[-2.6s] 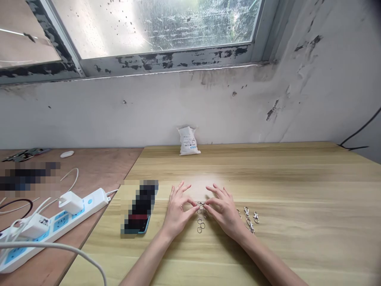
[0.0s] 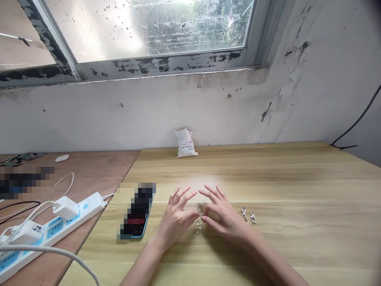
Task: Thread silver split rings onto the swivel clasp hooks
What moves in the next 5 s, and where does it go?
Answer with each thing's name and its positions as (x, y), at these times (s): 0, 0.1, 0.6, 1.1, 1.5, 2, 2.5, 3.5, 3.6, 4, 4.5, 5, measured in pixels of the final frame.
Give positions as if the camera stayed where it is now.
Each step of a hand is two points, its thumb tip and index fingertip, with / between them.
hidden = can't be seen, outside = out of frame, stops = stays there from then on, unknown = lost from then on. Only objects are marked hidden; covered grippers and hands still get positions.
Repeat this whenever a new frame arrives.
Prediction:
silver split ring: (200, 214) (201, 212) (199, 215) (194, 206) (186, 199) (178, 192) stops
silver swivel clasp hook: (202, 216) (202, 214) (200, 217) (195, 210) (185, 203) (174, 196) stops
silver swivel clasp hook: hidden hidden hidden hidden hidden hidden (220, 217) (211, 204) (210, 203) (204, 208) stops
left hand: (197, 212)/(198, 216) (196, 212)/(198, 215) (194, 212)/(197, 215) (190, 205)/(191, 208) (178, 192)/(178, 195) (199, 209)/(202, 209) (197, 212)/(198, 215) (197, 215)/(197, 214) (197, 214)/(198, 215) (197, 209)/(201, 210) (196, 207)/(198, 210) (196, 210)/(196, 212)
right hand: (204, 217)/(206, 218) (203, 216)/(206, 217) (202, 216)/(204, 217) (204, 213)/(204, 210) (233, 203)/(228, 200) (230, 224)/(232, 231) (224, 215)/(226, 224) (215, 206)/(213, 209) (215, 206)/(213, 209) (208, 211)/(209, 214) (206, 211)/(206, 214) (207, 209)/(205, 212)

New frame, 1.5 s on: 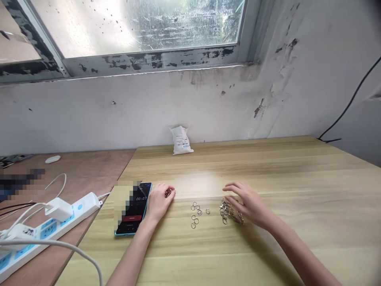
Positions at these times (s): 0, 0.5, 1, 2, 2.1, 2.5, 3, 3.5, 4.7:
silver split ring: (181, 194) (173, 188) stops
silver swivel clasp hook: (181, 198) (170, 192) stops
silver swivel clasp hook: hidden hidden (214, 210) (205, 198) (205, 197) (199, 202) stops
left hand: (174, 189)/(173, 191) (194, 203)/(197, 203) (193, 206)/(194, 209) (192, 209)/(192, 209) (193, 209)/(193, 209) (192, 203)/(196, 204) (191, 202)/(193, 205) (191, 204)/(192, 206) (197, 207)/(196, 208)
right hand: (227, 196)/(222, 193) (224, 216)/(226, 222) (218, 208)/(220, 216) (209, 200)/(208, 203) (209, 199)/(208, 203) (203, 205)/(203, 208) (201, 205)/(201, 208) (202, 203)/(200, 206) (197, 205)/(194, 202)

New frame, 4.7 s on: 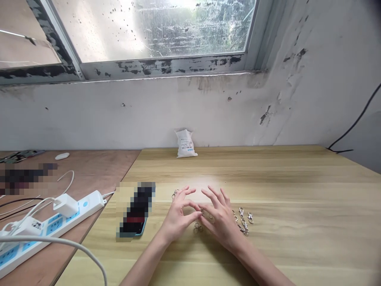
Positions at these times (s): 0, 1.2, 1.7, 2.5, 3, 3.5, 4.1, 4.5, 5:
silver split ring: (201, 211) (201, 216) (199, 218) (169, 192) stops
silver swivel clasp hook: (203, 210) (202, 214) (201, 219) (166, 194) (169, 194) (173, 193) stops
silver split ring: hidden hidden hidden (180, 202) (180, 202) (185, 205) (188, 200) (188, 200) (193, 206)
silver swivel clasp hook: hidden hidden hidden hidden (224, 211) (219, 208) (207, 214) (208, 215) (202, 211)
left hand: (200, 213)/(200, 213) (203, 221)/(201, 215) (201, 220)/(199, 221) (168, 192)/(168, 196) (179, 203)/(181, 205) (184, 205)/(185, 208) (187, 200)/(186, 203) (187, 200)/(187, 200) (192, 206)/(191, 209)
right hand: (201, 210)/(198, 207) (200, 217)/(198, 212) (202, 218)/(199, 219) (218, 203)/(215, 205) (228, 211)/(226, 215) (224, 210)/(221, 213) (212, 216)/(211, 219) (212, 216)/(211, 219) (205, 213)/(205, 218)

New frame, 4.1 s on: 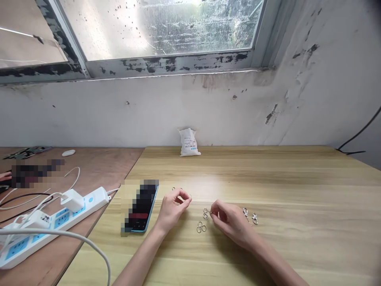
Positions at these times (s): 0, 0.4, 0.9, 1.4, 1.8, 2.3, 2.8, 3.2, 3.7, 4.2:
silver split ring: (191, 199) (191, 199) (196, 205) (201, 211) (200, 207) (196, 205) (197, 207) (199, 208) stops
silver swivel clasp hook: (211, 213) (211, 214) (206, 210) stops
left hand: (191, 198)/(189, 202) (190, 199)/(190, 199) (195, 205)/(195, 208) (202, 210)/(199, 214) (200, 206)/(201, 209) (194, 204)/(199, 206) (194, 206)/(197, 210) (196, 204)/(195, 211) (198, 206)/(197, 213) (199, 206)/(197, 213)
right hand: (215, 215)/(214, 218) (215, 216)/(215, 219) (208, 212)/(209, 217) (208, 208)/(206, 213) (208, 207)/(206, 213) (209, 207)/(207, 213) (209, 208)/(209, 212) (209, 206)/(207, 209) stops

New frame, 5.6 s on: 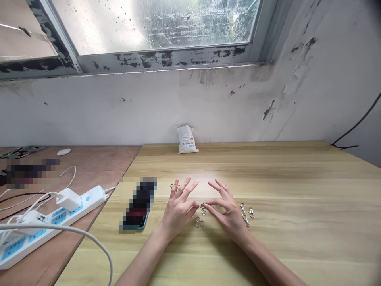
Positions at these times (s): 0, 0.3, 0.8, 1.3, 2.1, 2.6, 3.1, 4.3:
silver split ring: (200, 205) (200, 206) (200, 203) (201, 206) (200, 202) (200, 202) hidden (170, 196)
silver swivel clasp hook: (203, 204) (202, 205) (203, 203) (203, 206) (203, 204) (204, 203) hidden (168, 191)
left hand: (197, 202)/(196, 207) (197, 203)/(196, 208) (196, 202)/(196, 204) (197, 208)/(202, 203) (197, 202)/(197, 204) (198, 203)/(197, 207) (182, 194)/(182, 197) (203, 208)/(204, 208)
right hand: (206, 204)/(204, 207) (206, 205)/(203, 207) (206, 204)/(207, 208) (208, 206)/(207, 208) (210, 205)/(208, 207) (210, 202)/(209, 206) (211, 200)/(207, 198) (228, 205)/(227, 210)

